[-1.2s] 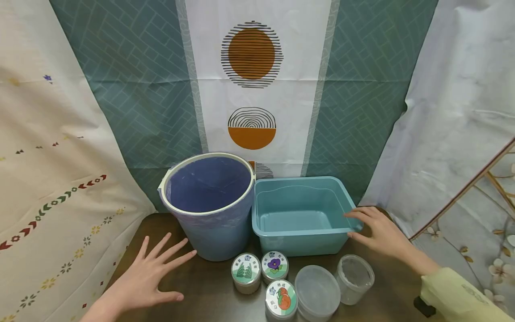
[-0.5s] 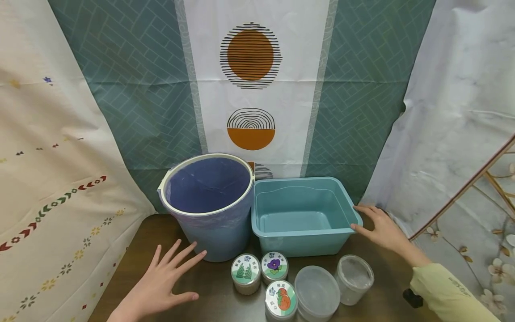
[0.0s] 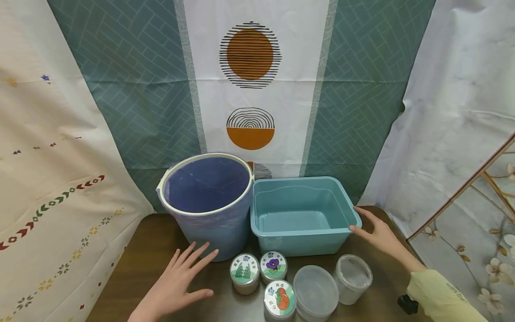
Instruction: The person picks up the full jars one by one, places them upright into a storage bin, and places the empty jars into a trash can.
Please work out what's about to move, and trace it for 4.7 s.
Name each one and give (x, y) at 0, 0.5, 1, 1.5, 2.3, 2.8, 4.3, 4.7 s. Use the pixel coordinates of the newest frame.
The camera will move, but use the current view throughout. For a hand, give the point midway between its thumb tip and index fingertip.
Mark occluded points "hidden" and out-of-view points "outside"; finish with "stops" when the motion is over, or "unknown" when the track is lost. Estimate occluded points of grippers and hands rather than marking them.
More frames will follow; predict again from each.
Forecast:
jar with green trees on lid: (245, 272) (245, 272) (245, 272) (245, 272) (247, 274) (247, 275) (254, 266) (270, 240)
left hand: (214, 272) (228, 268) (236, 269) (246, 269) (253, 276) (251, 278) (259, 268) (278, 239)

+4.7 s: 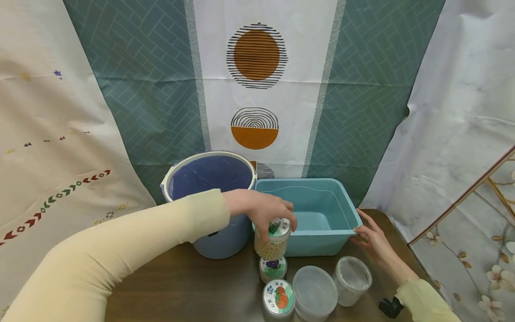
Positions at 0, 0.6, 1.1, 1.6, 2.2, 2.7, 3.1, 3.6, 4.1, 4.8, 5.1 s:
jar with green trees on lid: (272, 238) (298, 197) (309, 188) (312, 195) (319, 201) (323, 217) stops
left hand: (280, 238) (307, 194) (317, 183) (320, 192) (325, 200) (331, 197) (328, 199) (324, 202) (315, 212) (304, 252) (290, 266)

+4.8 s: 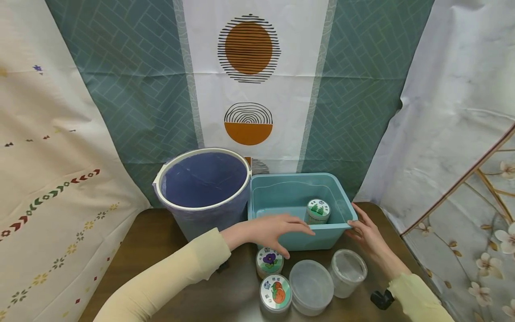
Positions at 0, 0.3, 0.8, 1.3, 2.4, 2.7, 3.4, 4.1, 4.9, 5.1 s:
jar with purple flower on lid: (270, 262) (270, 262) (270, 262) (271, 263) (260, 268) (257, 269) (252, 262) (262, 246) (271, 209) (272, 201)
left hand: (300, 248) (287, 262) (277, 267) (274, 271) (264, 274) (260, 275) (256, 267) (267, 249) (279, 210) (280, 201)

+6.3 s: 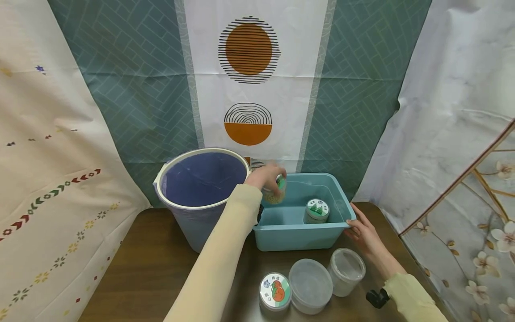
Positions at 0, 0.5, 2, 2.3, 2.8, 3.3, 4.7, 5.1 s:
jar with purple flower on lid: (274, 189) (274, 195) (276, 214) stops
left hand: (282, 187) (281, 194) (286, 187) (284, 184) (271, 181) (242, 187) (186, 213) (178, 215)

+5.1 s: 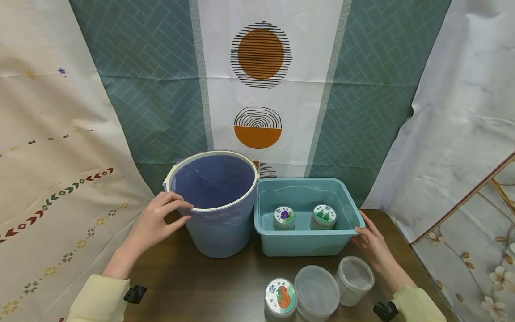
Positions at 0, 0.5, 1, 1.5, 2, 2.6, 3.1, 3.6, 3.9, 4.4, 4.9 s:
right hand: (357, 218) (357, 219) (357, 218) (357, 218) (357, 219) (370, 221) (356, 239) (342, 264) (340, 272) (346, 281) (345, 282)

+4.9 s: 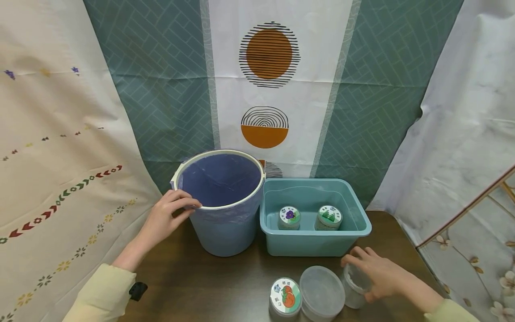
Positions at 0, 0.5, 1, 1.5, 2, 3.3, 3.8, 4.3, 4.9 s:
small empty clear plastic jar: (359, 283) (361, 273) (345, 253) (315, 217) (276, 178) (231, 158) (236, 167) (237, 193) hidden
right hand: (351, 282) (356, 272) (340, 247) (308, 210) (268, 171) (219, 148) (222, 157) (221, 159) (227, 159)

